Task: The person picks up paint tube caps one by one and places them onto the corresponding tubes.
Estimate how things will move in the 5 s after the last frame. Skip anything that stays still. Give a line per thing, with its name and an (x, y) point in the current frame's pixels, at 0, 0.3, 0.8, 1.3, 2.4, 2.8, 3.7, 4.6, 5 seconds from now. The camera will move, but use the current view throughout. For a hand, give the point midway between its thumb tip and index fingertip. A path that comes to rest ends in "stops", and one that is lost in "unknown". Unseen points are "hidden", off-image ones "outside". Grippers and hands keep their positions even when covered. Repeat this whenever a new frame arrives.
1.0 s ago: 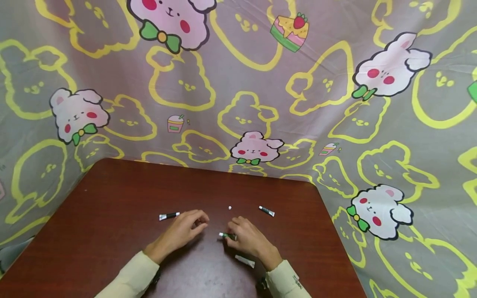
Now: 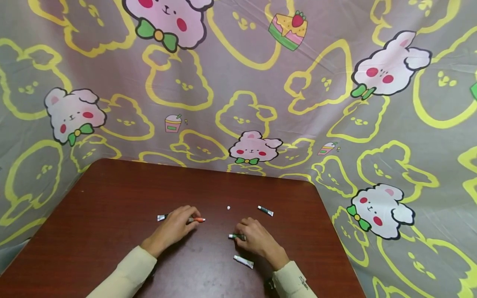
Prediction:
orange paint tube: (198, 219) (198, 219) (198, 219) (198, 219) (198, 219) (200, 220) (200, 220) (205, 223) (207, 224)
right hand: (236, 238) (238, 239) (238, 239) (236, 236) (231, 212) (230, 210) (226, 207) (225, 209) (226, 216)

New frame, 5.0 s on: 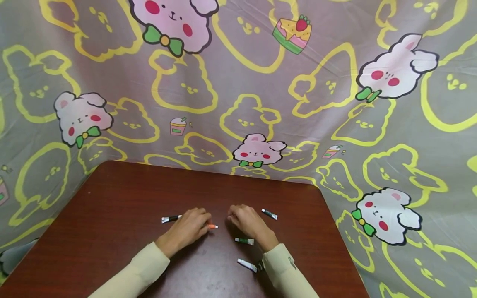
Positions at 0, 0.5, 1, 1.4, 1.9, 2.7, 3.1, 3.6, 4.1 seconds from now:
orange paint tube: (211, 226) (214, 226) (216, 227) (217, 230) (218, 233) stops
small white cap: hidden (228, 225) (226, 231) stops
left hand: (209, 227) (212, 227) (214, 229) (215, 230) (216, 235) stops
right hand: (229, 218) (229, 225) (229, 232) (226, 235) stops

